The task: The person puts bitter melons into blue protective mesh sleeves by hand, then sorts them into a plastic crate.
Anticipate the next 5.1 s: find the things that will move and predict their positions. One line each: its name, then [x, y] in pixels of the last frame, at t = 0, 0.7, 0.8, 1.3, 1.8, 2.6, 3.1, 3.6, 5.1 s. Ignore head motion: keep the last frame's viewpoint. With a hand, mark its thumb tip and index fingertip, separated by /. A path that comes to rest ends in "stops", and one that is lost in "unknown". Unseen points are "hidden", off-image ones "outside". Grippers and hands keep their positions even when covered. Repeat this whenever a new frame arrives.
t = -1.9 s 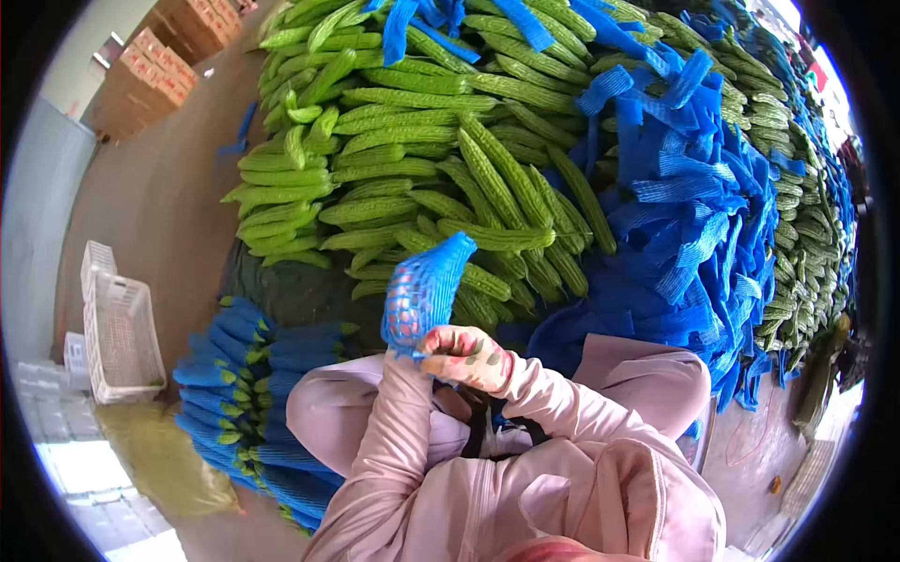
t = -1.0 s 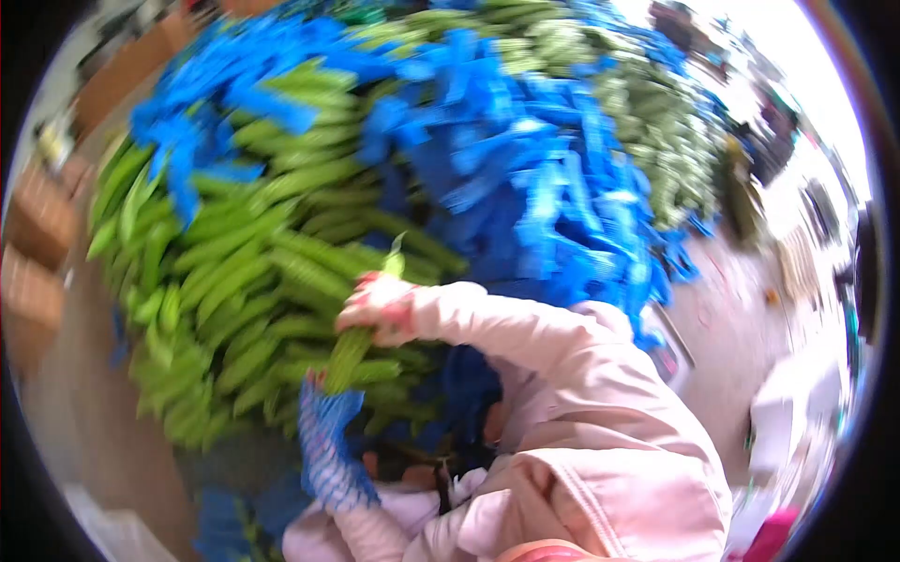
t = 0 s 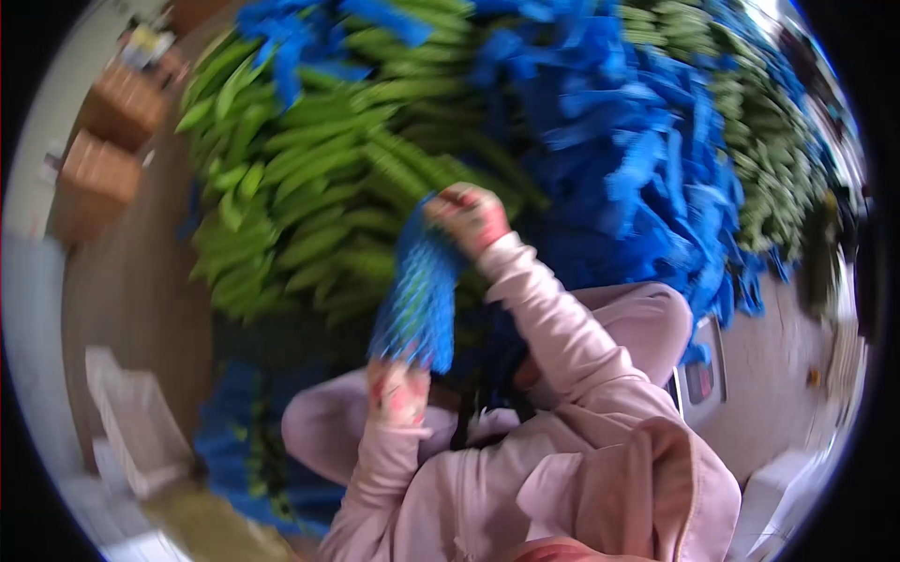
blue mesh sleeve: [419, 292] [372, 319] [367, 330] [282, 339] [270, 354] [248, 330] stops
green bitter melon: [422, 281] [348, 308] [344, 320] [284, 342] [272, 354] [249, 330] stops
blue mesh sleeve: hidden hidden hidden hidden [357, 345] [354, 346] [340, 321] [380, 319] [367, 307]
left hand: [403, 349]/[393, 322] [298, 320]/[278, 309] [304, 317]/[283, 309] [241, 346]/[262, 327] [258, 351]/[263, 351] [271, 356]/[271, 342] [351, 329]/[353, 326] [419, 346]/[413, 332] [402, 275]/[399, 261]
right hand: [429, 209]/[434, 206] [358, 327]/[341, 317] [357, 338]/[339, 325] [294, 349]/[283, 303] [445, 346]/[441, 332] [378, 349]/[378, 346] [369, 319]/[355, 306] [420, 316]/[414, 304] [460, 227]/[459, 217]

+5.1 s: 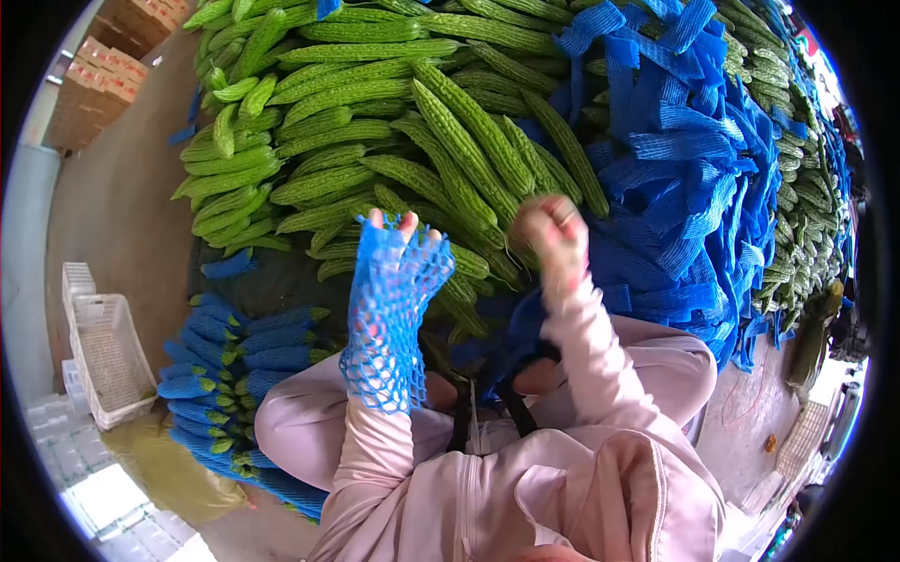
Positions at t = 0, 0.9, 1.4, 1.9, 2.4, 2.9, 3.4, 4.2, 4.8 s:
blue mesh sleeve: [391, 312] [416, 342] [430, 357] [432, 355] [442, 327] [411, 337] [211, 328] [228, 291] [228, 291]
green bitter melon: [532, 163] [518, 272] [507, 275] [442, 285] [443, 322] [409, 329] [213, 329] [228, 291] [228, 291]
left hand: [435, 264]/[434, 245] [463, 299]/[469, 269] [494, 320]/[500, 294] [458, 346]/[458, 317] [445, 386]/[451, 368] [344, 413]/[356, 367] [194, 323]/[211, 314] [219, 314]/[225, 304] [410, 352]/[424, 320]
right hand: [527, 225]/[528, 211] [581, 268]/[566, 235] [554, 268]/[531, 231] [463, 276]/[467, 279] [489, 237]/[494, 242] [412, 313]/[389, 292] [427, 345]/[424, 323] [474, 381]/[459, 345] [476, 360]/[470, 355]

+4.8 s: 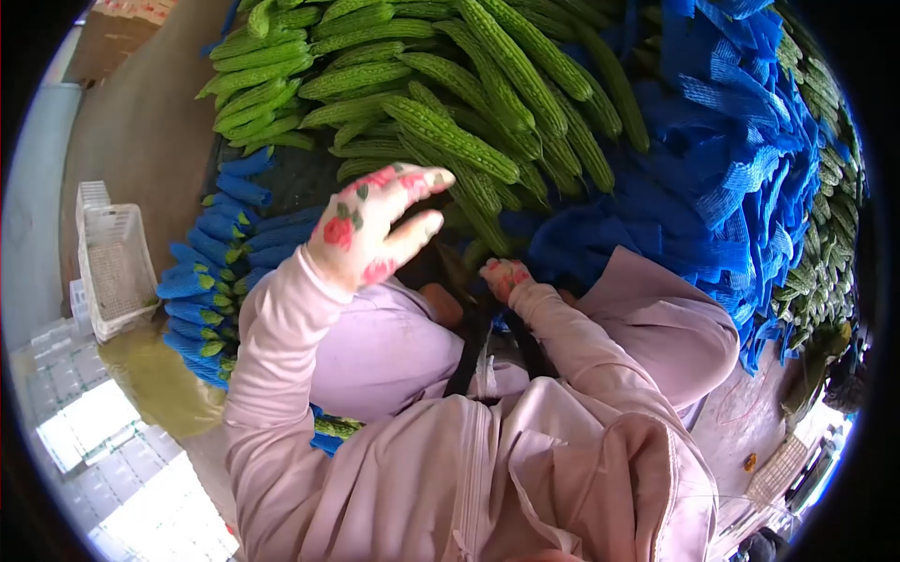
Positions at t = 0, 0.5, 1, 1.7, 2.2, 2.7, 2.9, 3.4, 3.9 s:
blue mesh sleeve: [498, 302] [448, 226] [481, 184] [491, 196] [423, 196] [352, 231] [366, 228] [368, 231] [373, 260]
green bitter melon: [513, 63] [513, 63] [513, 63] [513, 63] [513, 63] [513, 63] [513, 63] [529, 65] [557, 176]
left hand: [425, 217]/[446, 179] [448, 220]/[447, 221] [460, 220]/[463, 203] [458, 195]/[471, 182] [436, 194]/[438, 179] [381, 157]/[392, 135] [415, 154]/[412, 134] [446, 180]/[450, 161] [447, 223]/[455, 181]
right hand: [491, 280]/[485, 275] [465, 214]/[459, 199] [482, 205]/[484, 186] [497, 205]/[491, 197] [423, 287]/[416, 279] [512, 123]/[520, 110] [544, 118]/[560, 98] [597, 155]/[588, 120] [663, 169]/[648, 121]

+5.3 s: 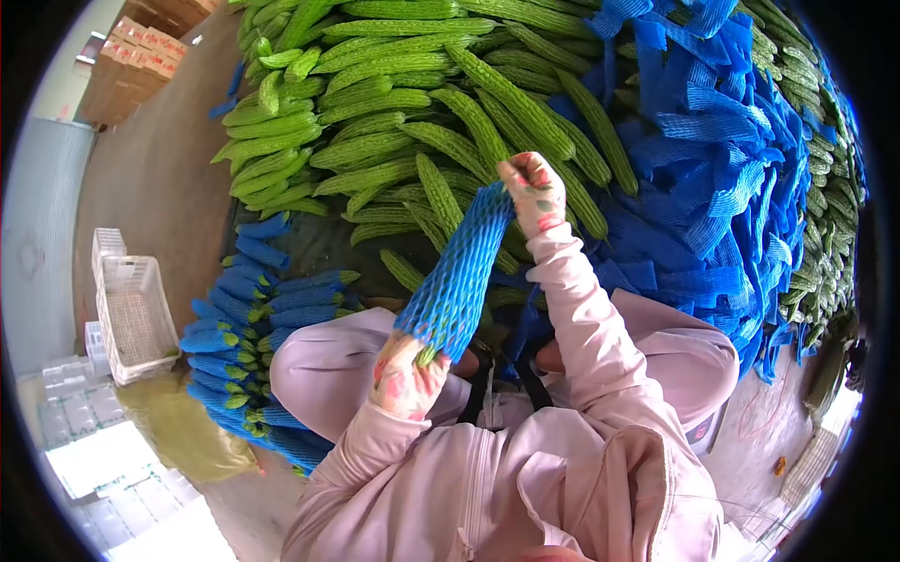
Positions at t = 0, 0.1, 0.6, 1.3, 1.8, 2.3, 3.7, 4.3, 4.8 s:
blue mesh sleeve: [457, 273] [456, 260] [384, 253] [259, 267] [247, 236] stops
green bitter melon: [460, 267] [456, 263] [387, 255] [263, 267] [250, 236] stops
blue mesh sleeve: hidden hidden hidden hidden hidden [544, 294] [484, 256] [485, 286] [500, 255]
left hand: [419, 334]/[426, 308] [413, 336]/[418, 307] [307, 322]/[321, 294] [257, 255]/[254, 267] [271, 279]/[267, 274] [332, 274]/[337, 238] [479, 293]/[484, 243] [466, 293]/[490, 248] [460, 285]/[486, 260]
right hand: [498, 169]/[502, 170] [509, 167]/[517, 162] [352, 268]/[355, 205] [482, 314]/[475, 297] [513, 318]/[517, 308] [534, 317]/[531, 309] [494, 285]/[493, 276] [480, 321]/[479, 268] [533, 261]/[525, 249]

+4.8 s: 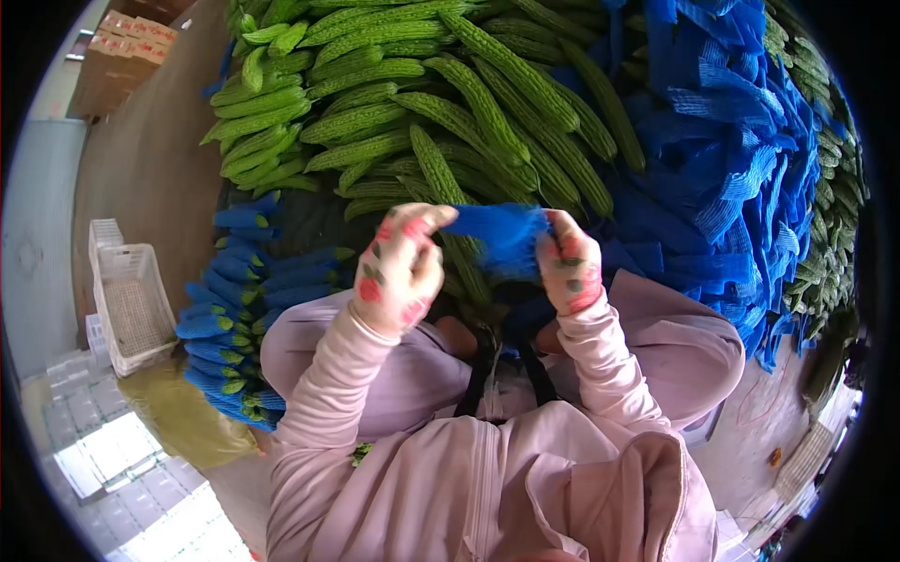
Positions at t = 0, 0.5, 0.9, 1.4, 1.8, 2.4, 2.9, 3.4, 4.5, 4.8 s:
blue mesh sleeve: [498, 233] [527, 229] [474, 235] [475, 228] [424, 232] [388, 241] [355, 238] [417, 263] [429, 271] [432, 271]
curved green bitter melon: [481, 108] [481, 108] [481, 108] [481, 108] [481, 108] [481, 108] [500, 165] [503, 134] [476, 194] [462, 208]
left hand: [453, 267]/[481, 241] [453, 240]/[465, 218] [468, 240]/[474, 237] [469, 235]/[476, 202] [444, 201]/[451, 183] [385, 155]/[387, 146] [416, 209]/[415, 166] [461, 225]/[460, 197] [455, 277]/[461, 243] [452, 267]/[446, 224]
right hand: [534, 240]/[526, 226] [480, 282]/[481, 275] [490, 271]/[490, 261] [472, 290]/[465, 283] [426, 310]/[424, 303] [502, 169]/[514, 121] [596, 218]/[582, 166] [481, 215]/[528, 138] [453, 173]/[462, 174] [456, 163]/[470, 166]

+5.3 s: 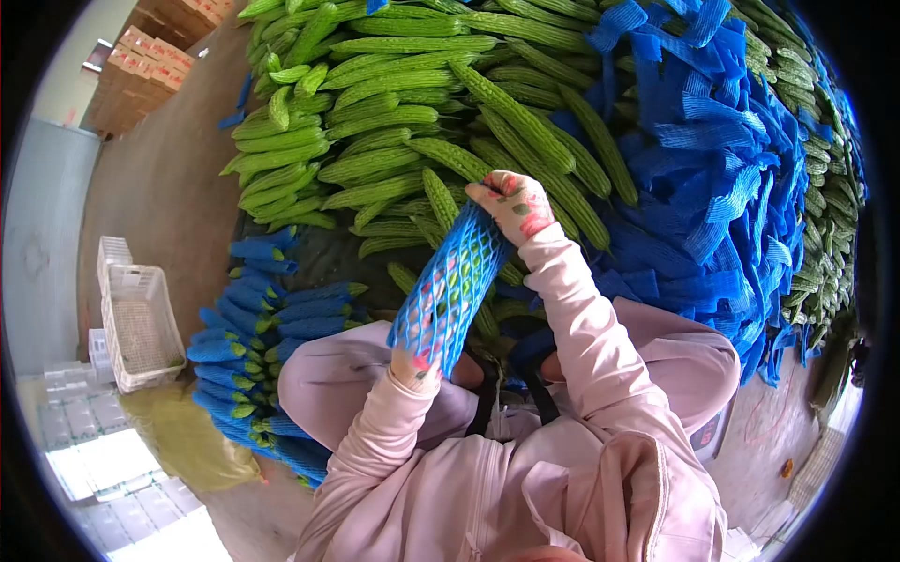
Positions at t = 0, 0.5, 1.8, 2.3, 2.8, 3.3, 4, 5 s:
blue mesh sleeve: [450, 288] [454, 254] [494, 297] [458, 303] [418, 303] [277, 293] hidden hidden
curved green bitter melon: [457, 267] [457, 247] [483, 274] [455, 282] [410, 288] [283, 295] hidden hidden
left hand: [436, 304]/[434, 268] [442, 308]/[430, 270] [409, 210]/[391, 197] [436, 266]/[466, 252] [390, 280]/[419, 255] [260, 286]/[257, 283] [270, 283]/[266, 281] [585, 277]/[582, 268]
right hand: [470, 193]/[480, 197] [511, 184]/[526, 171] [554, 309]/[474, 282] [455, 255]/[477, 215] [452, 222]/[452, 194] [509, 298]/[504, 286] [562, 272]/[565, 264] [599, 276]/[596, 254]

